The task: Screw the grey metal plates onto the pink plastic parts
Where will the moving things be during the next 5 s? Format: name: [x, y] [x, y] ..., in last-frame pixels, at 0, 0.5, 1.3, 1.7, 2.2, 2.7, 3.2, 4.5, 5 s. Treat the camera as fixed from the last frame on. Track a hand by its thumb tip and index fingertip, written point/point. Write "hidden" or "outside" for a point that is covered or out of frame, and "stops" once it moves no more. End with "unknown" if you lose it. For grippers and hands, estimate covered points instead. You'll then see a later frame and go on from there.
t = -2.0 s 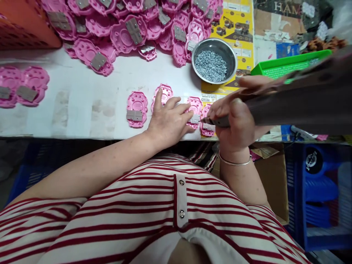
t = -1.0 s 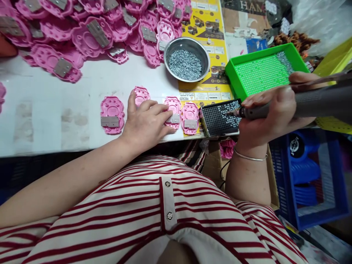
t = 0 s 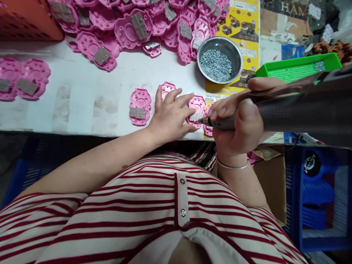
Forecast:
dark grey electric screwdriver: [281, 114] [311, 123] [349, 135] [347, 128] [310, 143] [293, 121] [270, 97] hidden hidden
left hand: [196, 126]/[195, 114] [196, 125]/[196, 117] [197, 127]/[194, 118] [199, 126]/[193, 117] [208, 132]/[210, 126] [198, 128]/[198, 114] [197, 125]/[196, 114] [197, 124]/[196, 114] [196, 122]/[197, 113]

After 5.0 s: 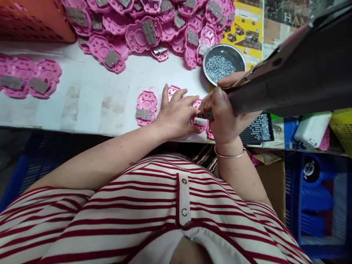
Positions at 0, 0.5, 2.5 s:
pink plastic part with grey plate: [173, 94] [170, 100] [170, 70]
pink plastic part with grey plate: [210, 131] [210, 131] [216, 123]
left hand: [199, 125]/[200, 116] [202, 126]/[210, 118] [209, 136]/[207, 119]

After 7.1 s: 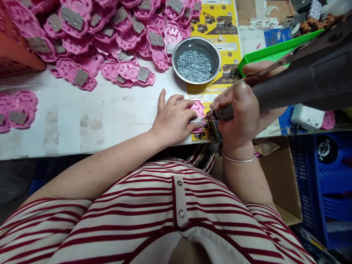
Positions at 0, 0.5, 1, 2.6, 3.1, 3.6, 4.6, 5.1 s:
dark grey electric screwdriver: [278, 88] [308, 98] [342, 110] hidden hidden [291, 134] [281, 116] [277, 115]
left hand: [200, 122]/[197, 120] [199, 121]/[198, 120] [196, 123]/[196, 120] [205, 138]/[207, 134] [205, 135]/[203, 136] [205, 134]/[200, 135] [198, 129]/[200, 120] [198, 128]/[202, 120]

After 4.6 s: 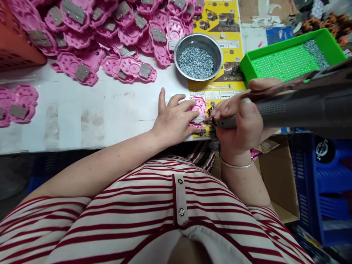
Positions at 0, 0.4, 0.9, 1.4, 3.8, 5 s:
dark grey electric screwdriver: [283, 111] [279, 110] [308, 105] [336, 99] hidden [331, 89]

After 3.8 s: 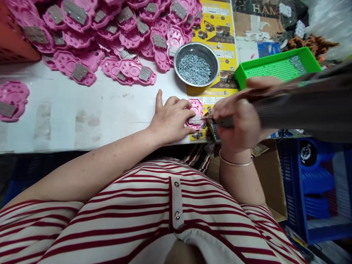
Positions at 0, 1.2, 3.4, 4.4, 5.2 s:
dark grey electric screwdriver: hidden [312, 101] hidden [290, 139] [331, 121]
pink plastic part with grey plate: hidden hidden hidden [172, 120] [180, 124]
left hand: [195, 126]/[195, 119] [196, 127]/[194, 118] [194, 128]/[194, 111] [174, 126]/[173, 124] [182, 129]/[181, 128]

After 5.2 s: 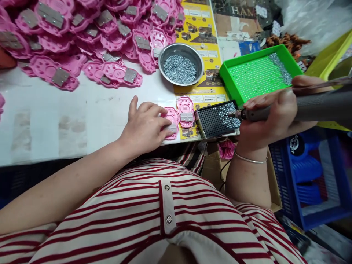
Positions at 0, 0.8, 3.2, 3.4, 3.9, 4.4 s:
dark grey electric screwdriver: [303, 109] [287, 85] hidden [240, 135] [240, 117] [229, 112]
right hand: [288, 90]/[293, 80] [257, 77]/[260, 67] unknown

